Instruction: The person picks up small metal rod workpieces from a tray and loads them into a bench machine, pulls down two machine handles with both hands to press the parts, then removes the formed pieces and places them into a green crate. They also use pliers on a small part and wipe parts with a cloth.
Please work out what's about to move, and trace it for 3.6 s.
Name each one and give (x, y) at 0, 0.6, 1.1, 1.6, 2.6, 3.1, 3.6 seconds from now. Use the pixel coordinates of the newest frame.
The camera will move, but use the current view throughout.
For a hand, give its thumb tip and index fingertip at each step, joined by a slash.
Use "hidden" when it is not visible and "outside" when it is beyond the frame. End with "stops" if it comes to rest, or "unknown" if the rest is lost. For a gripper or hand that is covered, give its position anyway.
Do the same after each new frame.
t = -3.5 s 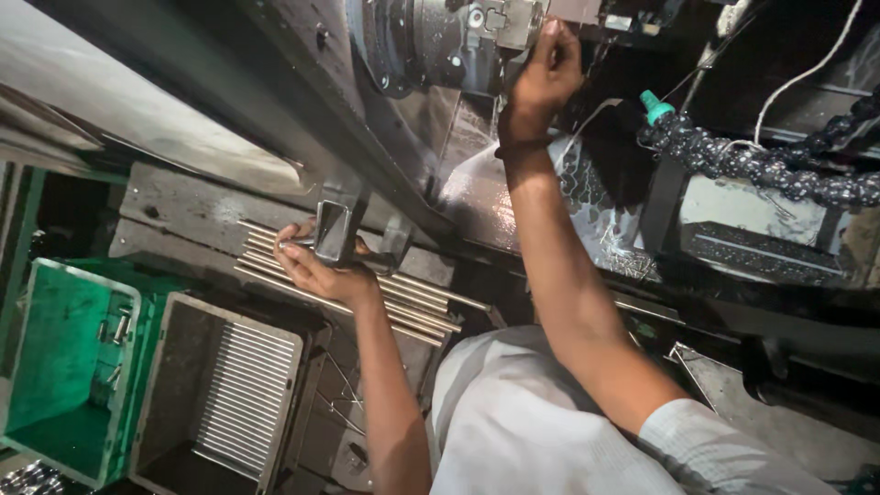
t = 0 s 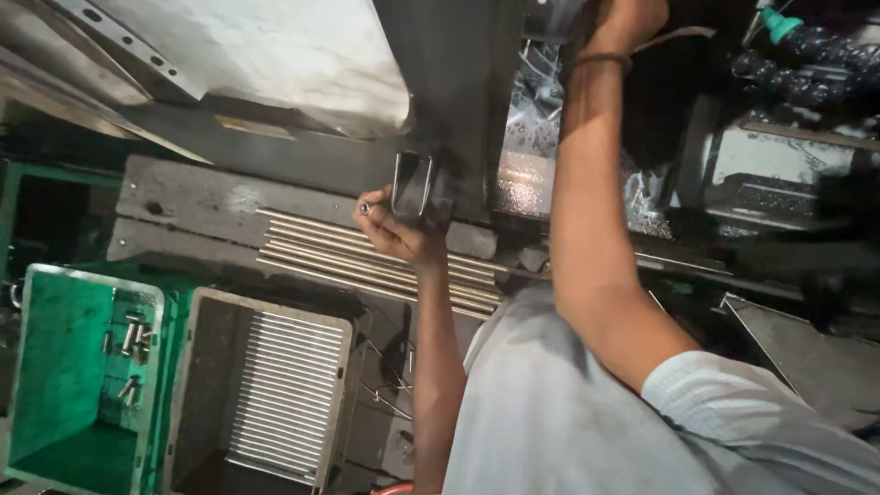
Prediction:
sliding machine door with rectangular tube handle: (316, 89) (322, 83) (309, 85) (300, 86) (308, 100) (297, 92) (390, 93)
shiny steel bushing: (364, 209) (370, 208) (368, 204) (368, 209) (361, 218) (364, 215) (438, 217)
left hand: (371, 210)/(383, 196) (376, 212)/(389, 197) (375, 209)/(388, 194) (370, 214)/(388, 201) (366, 216)/(374, 201) (363, 211)/(367, 196) (445, 219)/(464, 214)

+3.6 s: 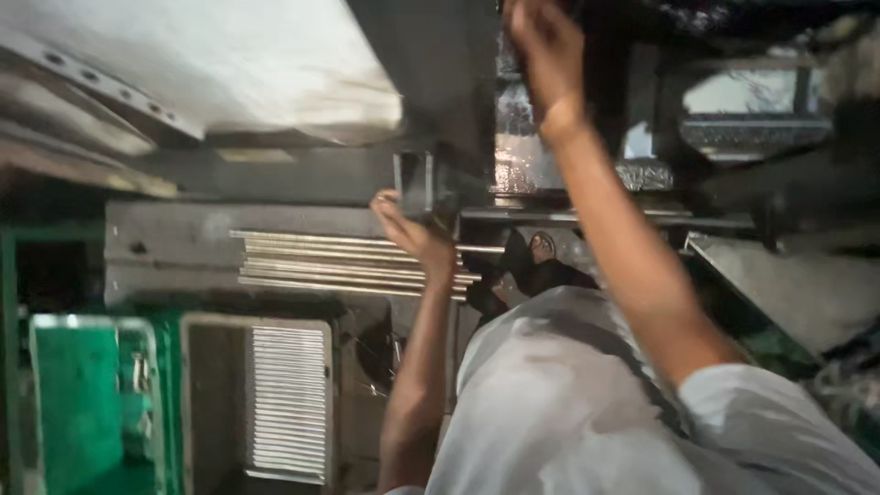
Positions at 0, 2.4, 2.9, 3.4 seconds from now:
shiny steel bushing: (377, 205) outside outside hidden
left hand: (382, 205)/(403, 198) outside outside outside

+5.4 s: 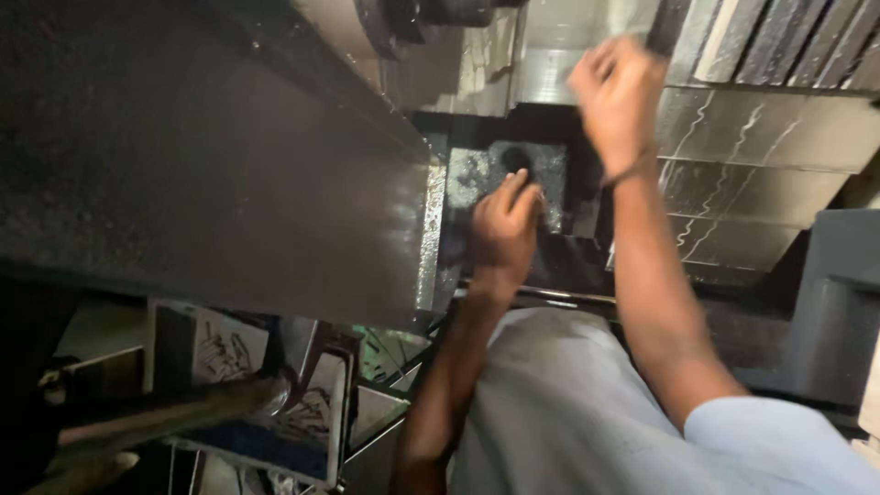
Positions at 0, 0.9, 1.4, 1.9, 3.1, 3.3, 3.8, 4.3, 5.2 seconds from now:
dark sliding machine door with warning label: (206, 165) (202, 186) (198, 194) (291, 216) (484, 311) (533, 355) hidden hidden hidden
shiny steel bushing: hidden (296, 467) (219, 451) (441, 479) (465, 420) (467, 415) outside outside outside
small dark metal tube: hidden hidden (256, 424) hidden hidden hidden hidden hidden outside
air blow gun: (239, 485) (239, 485) (239, 485) (239, 485) (239, 485) (239, 485) (239, 485) (249, 445) outside
left hand: (533, 200)/(535, 190) (297, 411)/(279, 414) (267, 423)/(244, 398) (494, 463)/(486, 454) (718, 387)/(692, 366) (478, 431)/(479, 411) outside outside outside

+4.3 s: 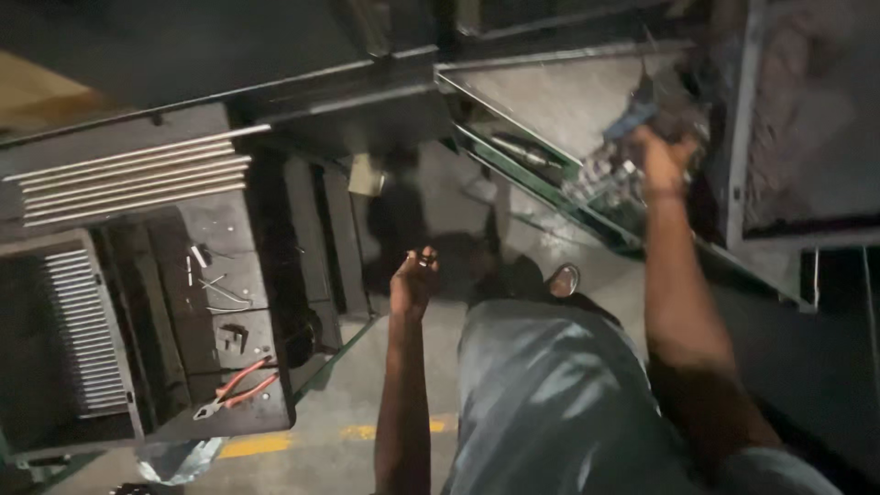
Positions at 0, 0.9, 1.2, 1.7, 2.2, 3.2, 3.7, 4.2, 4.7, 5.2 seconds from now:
shiny steel bushing: (426, 261) (412, 224) (408, 233) hidden hidden (436, 268) (447, 237) (448, 208) (535, 326) (632, 458)
small dark metal tube: hidden (400, 217) (393, 229) hidden hidden hidden hidden (448, 196) (543, 320) (649, 460)
air blow gun: (635, 117) (522, 253) (535, 255) (547, 248) (547, 257) (560, 264) (572, 247) (650, 150) (631, 181) (631, 181)
left hand: (410, 243)/(419, 247) (397, 213)/(405, 207) (392, 221)/(399, 218) (450, 251)/(438, 234) (458, 270)/(433, 237) (429, 247)/(427, 241) (442, 222)/(440, 218) (454, 191)/(458, 195) (541, 269)/(553, 273) (643, 469)/(642, 465)
right hand: (635, 117)/(682, 101) (531, 275)/(529, 269) (544, 278)/(543, 275) (552, 269)/(560, 276) (554, 279)/(538, 270) (562, 290)/(565, 289) (573, 269)/(574, 272) (632, 147)/(624, 146) (597, 298)/(596, 299) outside

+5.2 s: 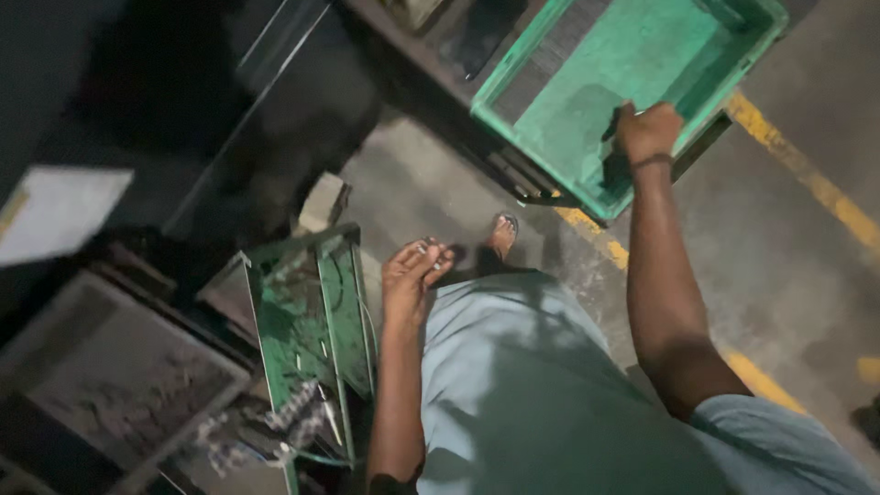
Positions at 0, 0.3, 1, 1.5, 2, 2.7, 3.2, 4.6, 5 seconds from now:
shiny steel bushing: (432, 261) (445, 178) (434, 45) (430, 37) (494, 117) (352, 142) (348, 185) (355, 194) (354, 204)
small dark metal tube: (422, 247) (443, 161) (438, 24) (431, 17) (506, 117) outside outside hidden (547, 126)
thin steel gauge pin: hidden (635, 108) (457, 22) (566, 90) (639, 136) stops
left hand: (432, 249)/(432, 243) (442, 162)/(446, 160) (436, 21)/(444, 22) (431, 16)/(432, 14) (506, 123)/(507, 116) (359, 140)/(356, 129) (361, 169)/(360, 168) (371, 183)/(372, 178) (382, 189)/(376, 195)
right hand: (620, 95)/(637, 116) (608, 115)/(619, 132) (473, 99)/(477, 91) (549, 126)/(543, 144) (501, 145)/(514, 124) outside outside unknown

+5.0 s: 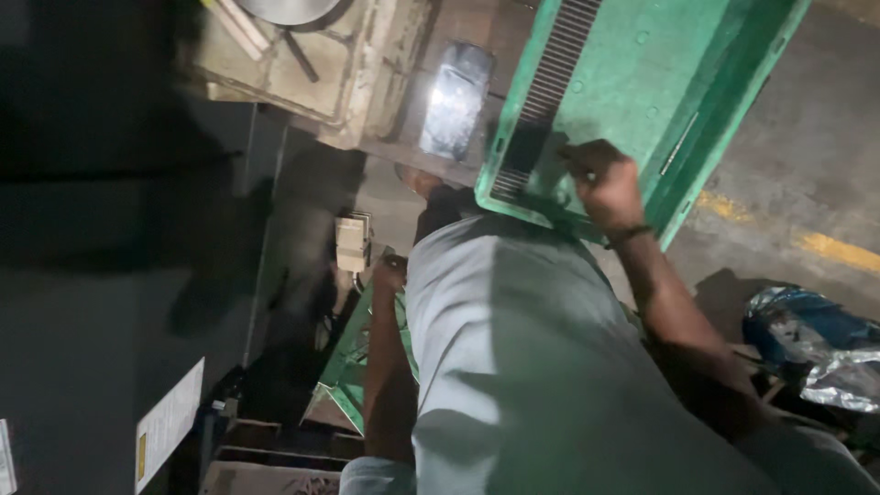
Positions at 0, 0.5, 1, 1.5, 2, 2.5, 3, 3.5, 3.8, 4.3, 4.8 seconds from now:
shiny steel bushing: (393, 274) (397, 282) (400, 290) (518, 375) (679, 492) (706, 480) outside outside outside outside outside
small dark metal tube: (565, 155) (536, 136) hidden hidden hidden hidden hidden hidden hidden hidden hidden
left hand: (411, 244)/(407, 251) (421, 270)/(417, 269) (419, 283)/(416, 281) (539, 302)/(555, 291) (660, 480)/(660, 467) (707, 487)/(704, 475) outside outside outside outside outside
right hand: (570, 158)/(564, 143) (540, 139)/(540, 138) (530, 126)/(531, 122) (576, 334)/(591, 325) outside outside outside outside outside outside outside

